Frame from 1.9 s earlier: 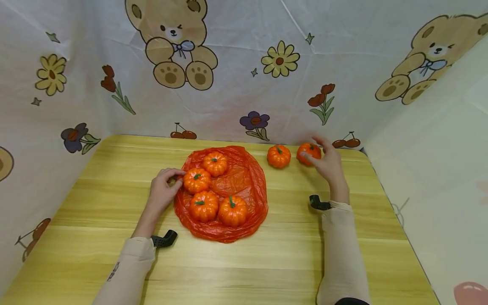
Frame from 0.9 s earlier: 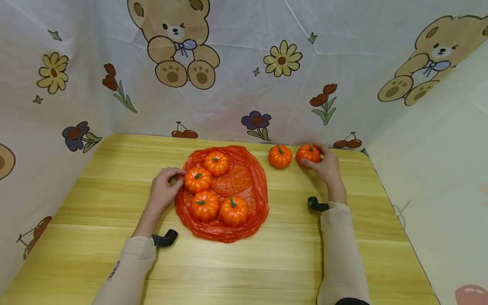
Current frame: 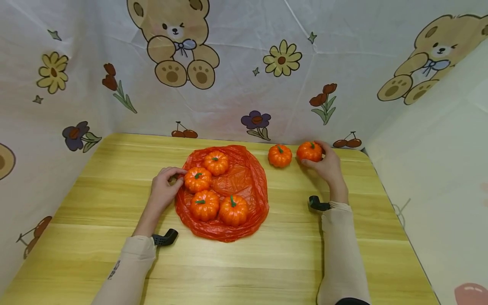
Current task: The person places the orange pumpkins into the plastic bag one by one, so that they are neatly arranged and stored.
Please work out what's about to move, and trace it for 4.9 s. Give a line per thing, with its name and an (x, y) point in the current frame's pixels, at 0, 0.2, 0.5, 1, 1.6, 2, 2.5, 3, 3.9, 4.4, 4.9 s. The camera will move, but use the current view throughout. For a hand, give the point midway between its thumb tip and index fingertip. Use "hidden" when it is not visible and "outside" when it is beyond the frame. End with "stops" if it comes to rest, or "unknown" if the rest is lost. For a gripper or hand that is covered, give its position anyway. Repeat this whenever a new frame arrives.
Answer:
small orange pumpkin: (310, 152) (309, 151) (307, 152) (286, 152) (251, 165) (240, 172) (235, 177) (231, 180) (226, 183) stops
right hand: (313, 150) (313, 149) (310, 150) (288, 150) (252, 164) (243, 170) (237, 176) (233, 180) (231, 178) (231, 177) (243, 161)

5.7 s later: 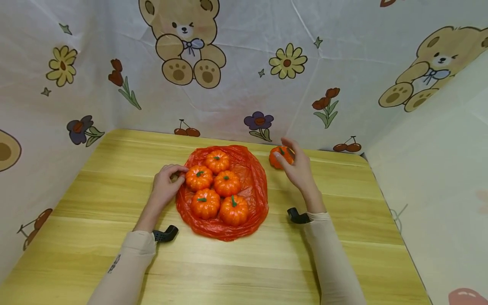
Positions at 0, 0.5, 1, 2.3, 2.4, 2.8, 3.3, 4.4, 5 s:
small orange pumpkin: (281, 158) (281, 158) (281, 158) (278, 160) (277, 160) (271, 159) (262, 161) (251, 172) (250, 173)
right hand: (281, 146) (292, 145) (288, 152) (280, 159) (280, 159) (273, 158) (264, 161) (252, 172) (251, 173)

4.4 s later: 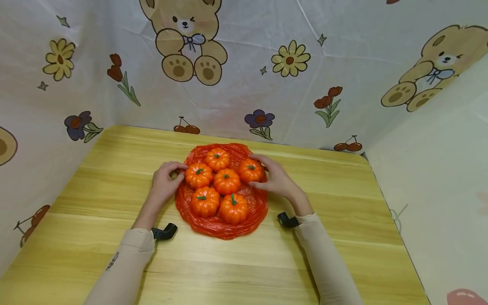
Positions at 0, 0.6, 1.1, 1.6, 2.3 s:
right hand: (252, 170) (251, 172) (256, 168) (287, 165) (312, 173)

